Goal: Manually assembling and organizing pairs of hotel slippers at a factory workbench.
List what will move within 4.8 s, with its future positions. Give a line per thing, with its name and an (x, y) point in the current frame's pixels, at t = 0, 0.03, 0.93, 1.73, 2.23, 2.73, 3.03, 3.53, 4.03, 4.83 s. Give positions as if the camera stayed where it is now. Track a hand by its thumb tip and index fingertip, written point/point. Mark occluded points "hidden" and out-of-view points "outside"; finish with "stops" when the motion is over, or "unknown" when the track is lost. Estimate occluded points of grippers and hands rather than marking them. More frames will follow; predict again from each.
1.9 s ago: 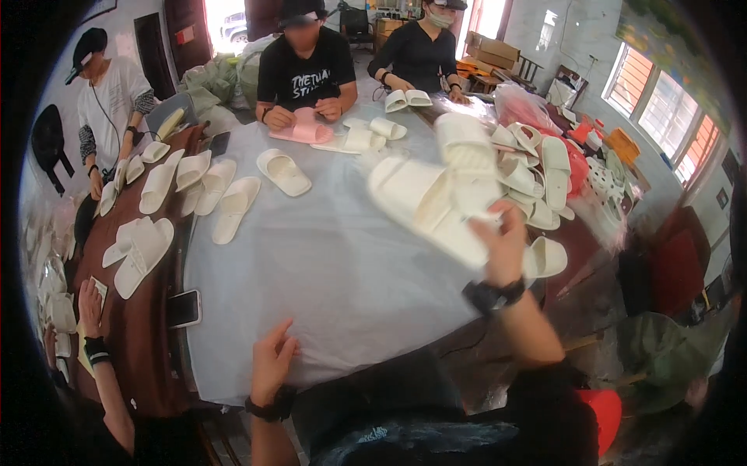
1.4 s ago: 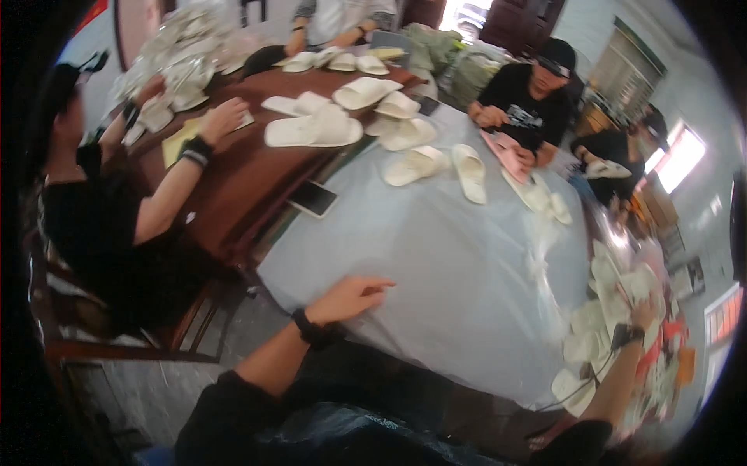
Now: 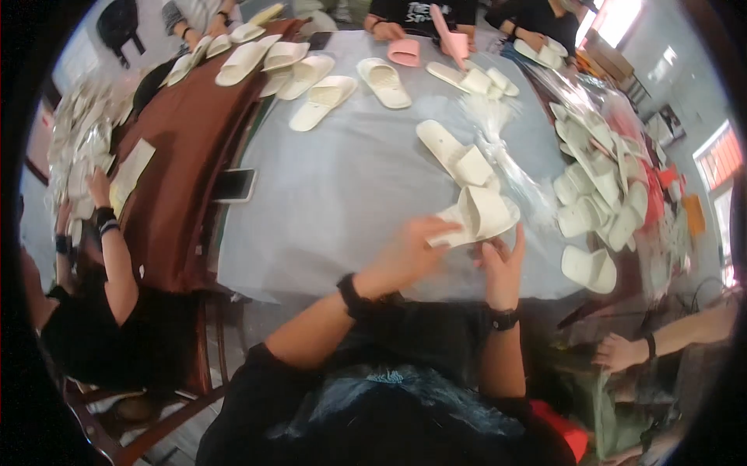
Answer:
white slipper: (473, 218) (474, 221) (358, 215) (361, 210) stops
white slipper: (458, 155) (458, 155) (424, 227) (413, 215) stops
left hand: (446, 248)/(462, 225) (439, 234)/(455, 211) (402, 228)/(412, 194) (356, 277)/(358, 241) (372, 269)/(378, 237) (380, 275)/(394, 249) (381, 274)/(391, 251) (377, 278)/(387, 261) (387, 284)/(399, 265) (390, 287)/(400, 267)
right hand: (486, 248)/(517, 225) (489, 247)/(519, 226) (442, 233)/(441, 207) (424, 230)/(429, 201) (417, 233)/(423, 203) (530, 263)/(535, 255) (551, 233)/(555, 227) (518, 193)/(517, 188) (509, 171)/(507, 170) (557, 169)/(559, 175)

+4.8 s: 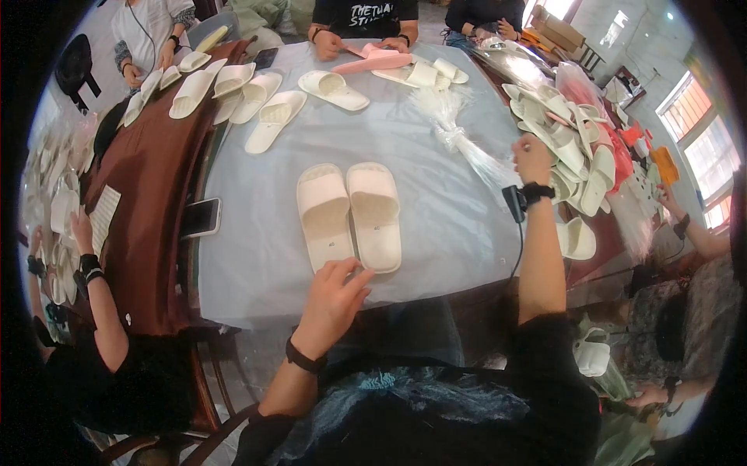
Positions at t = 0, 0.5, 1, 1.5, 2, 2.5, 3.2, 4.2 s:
left hand: (365, 293)/(371, 272) (401, 286)/(409, 264) (413, 258)/(412, 247) (372, 262)/(375, 262) (319, 248)/(329, 255) (286, 305)/(295, 306) (282, 281)/(290, 283) (281, 256)/(280, 246)
right hand: (513, 146)/(516, 150) (518, 208)/(516, 206) (476, 238)/(477, 231) (490, 217)/(483, 194) (490, 178)/(490, 161) (417, 240)/(408, 214) (384, 320)/(391, 314) (398, 260)/(401, 263)

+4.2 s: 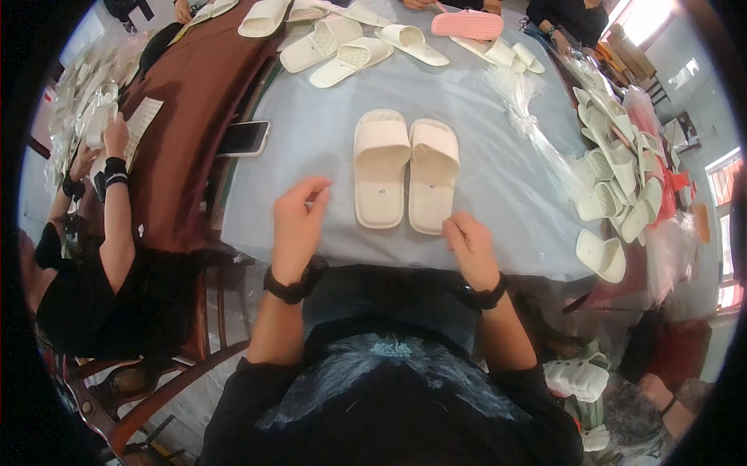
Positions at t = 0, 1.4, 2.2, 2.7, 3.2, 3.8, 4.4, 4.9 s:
left hand: (326, 191)/(327, 181) (355, 114)/(337, 127) (371, 104)/(369, 106) (401, 103)/(410, 100) (411, 111)/(409, 112) (404, 100)/(409, 96) (408, 108)/(410, 106) (401, 101)/(402, 100)
right hand: (446, 226)/(447, 231) (433, 188)/(433, 189) (432, 186)/(432, 186) (433, 179)/(434, 180) (429, 181)/(430, 185) (416, 104)/(417, 97) (415, 115)/(416, 104) (425, 107)/(421, 104)

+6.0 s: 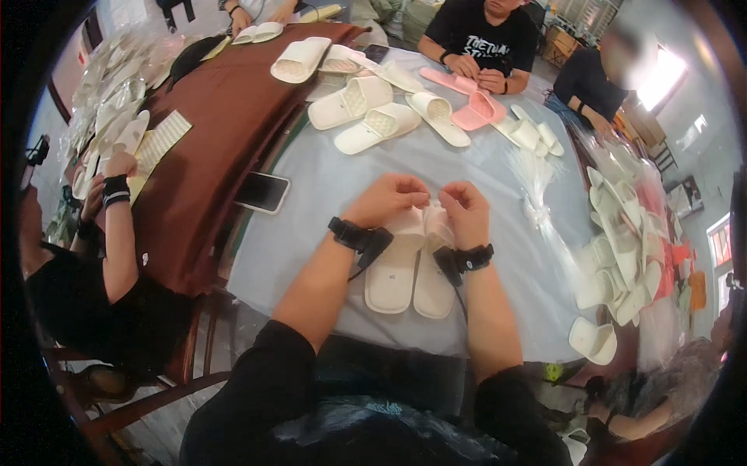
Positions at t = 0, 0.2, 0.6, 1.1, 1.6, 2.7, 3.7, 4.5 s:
white slipper: (435, 266) (435, 266) (435, 266) (435, 266) (435, 266) (435, 266) (435, 266) (448, 253)
left hand: (425, 199)/(427, 198) (425, 201)/(426, 201) (425, 205)/(425, 205) (421, 204)/(420, 205) (419, 203)/(416, 204) (424, 203)/(423, 204) (428, 207)/(428, 202) (250, 174)/(245, 171)
right hand: (442, 194)/(445, 192) (437, 198)/(441, 194) (434, 201)/(436, 198) (426, 201)/(430, 199) (424, 201)/(428, 200) (429, 202)/(432, 200) (435, 202)/(438, 203) (408, 277)/(410, 245)

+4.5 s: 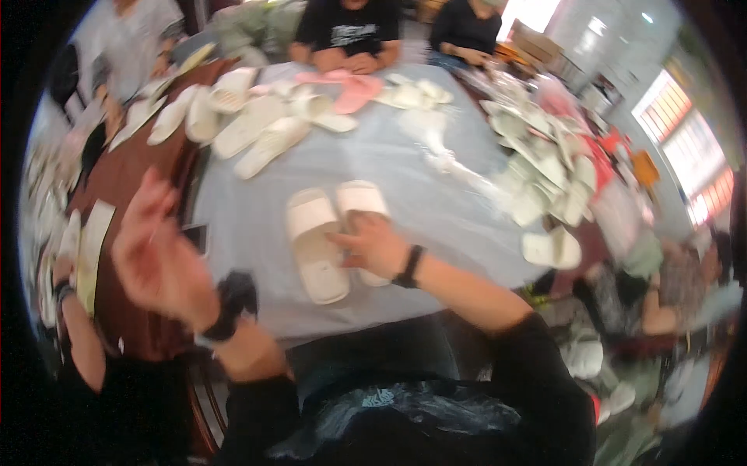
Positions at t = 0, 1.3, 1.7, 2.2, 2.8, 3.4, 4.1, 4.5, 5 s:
black thermos bottle: hidden hidden hidden hidden hidden hidden (478, 341) (440, 351) (367, 348)
black thermos lid with display: hidden hidden hidden hidden hidden hidden (505, 335) (476, 344) (382, 350)
left hand: (161, 220)/(157, 218) (295, 274)/(295, 272) (374, 253)/(374, 248) (358, 283)/(362, 275) (304, 303)/(307, 294) (331, 296)/(335, 286) (413, 341)/(417, 302) (445, 373)/(444, 325) (387, 362)/(375, 320)
right hand: (342, 264)/(332, 235) (569, 269)/(571, 266) (449, 299)/(448, 296) (395, 246)/(399, 230) (360, 249)/(360, 233) (396, 287)/(394, 271) (511, 348)/(486, 330) (471, 378)/(450, 340) (373, 357)/(376, 332)

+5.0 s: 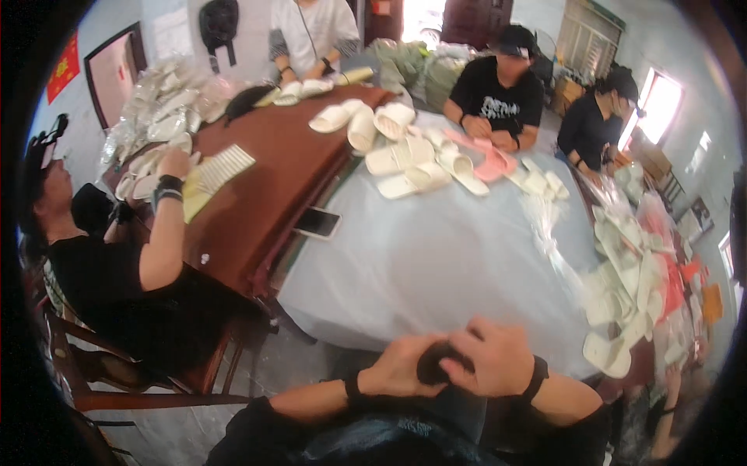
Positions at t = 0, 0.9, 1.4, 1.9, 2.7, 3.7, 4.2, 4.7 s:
black thermos bottle: (433, 366) (424, 368) (422, 372) (416, 371) (417, 380) (465, 402) (490, 425) (519, 420)
black thermos lid with display: (455, 362) (451, 365) (447, 373) (446, 369) (447, 374) (568, 347) (543, 347) hidden
left hand: (443, 384)/(452, 344) (437, 392)/(450, 352) (430, 395)/(443, 358) (427, 398)/(441, 354) (424, 404)/(445, 363) (453, 418)/(496, 355) (493, 399)/(527, 368) (540, 378)/(577, 360)
right hand: (444, 366)/(457, 346) (460, 391)/(435, 373) (444, 393)/(430, 355) (452, 390)/(429, 376) (463, 397)/(437, 401) (605, 369)/(588, 304) (590, 352)/(550, 311) (553, 342)/(545, 296)

